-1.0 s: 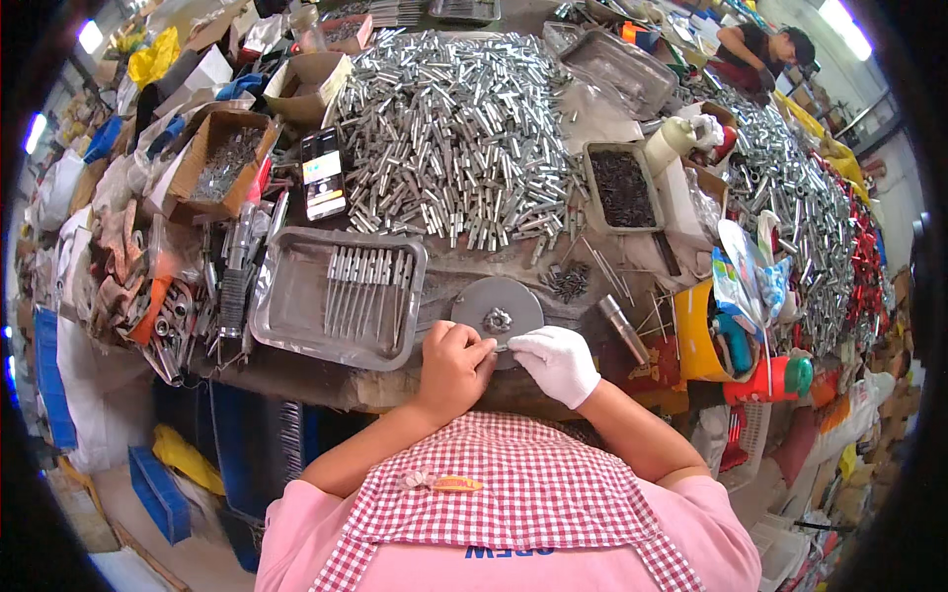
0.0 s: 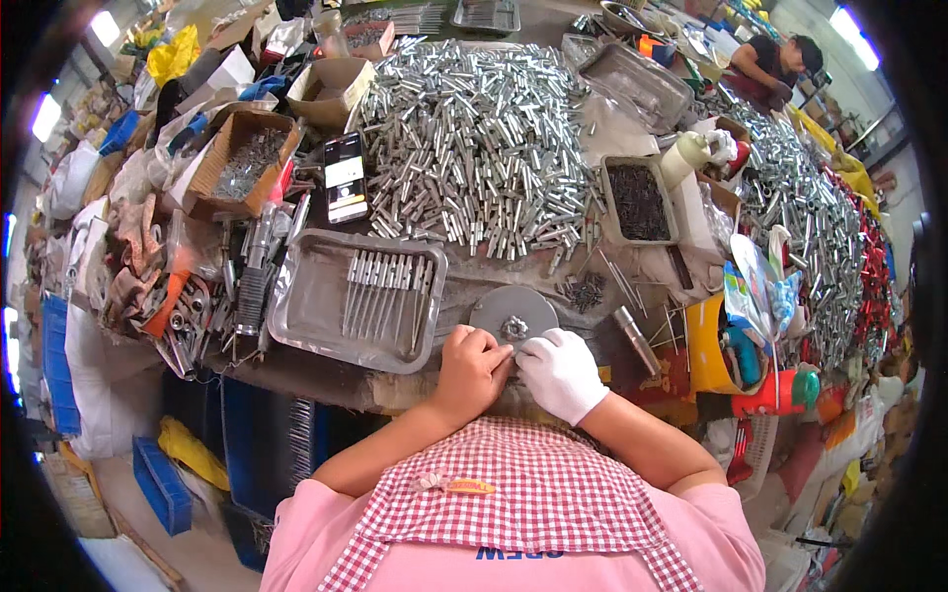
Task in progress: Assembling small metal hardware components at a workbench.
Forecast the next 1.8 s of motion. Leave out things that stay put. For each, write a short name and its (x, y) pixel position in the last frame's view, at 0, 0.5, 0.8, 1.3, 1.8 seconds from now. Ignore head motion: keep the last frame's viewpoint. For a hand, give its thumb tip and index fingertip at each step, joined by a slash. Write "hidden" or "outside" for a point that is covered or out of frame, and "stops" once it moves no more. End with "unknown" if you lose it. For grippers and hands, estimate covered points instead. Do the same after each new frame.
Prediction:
metal rod with cylindrical sleeve: (512, 351) (512, 351) (509, 353) (325, 257) (348, 275)
left hand: (508, 360)/(510, 348) (506, 360)/(508, 349) (509, 361)/(507, 354) (328, 266)/(322, 239) (353, 268)/(341, 268)
right hand: (524, 374)/(526, 365) (529, 374)/(523, 354) (539, 365)/(536, 355) (629, 281)/(630, 288) (648, 283)/(651, 284)

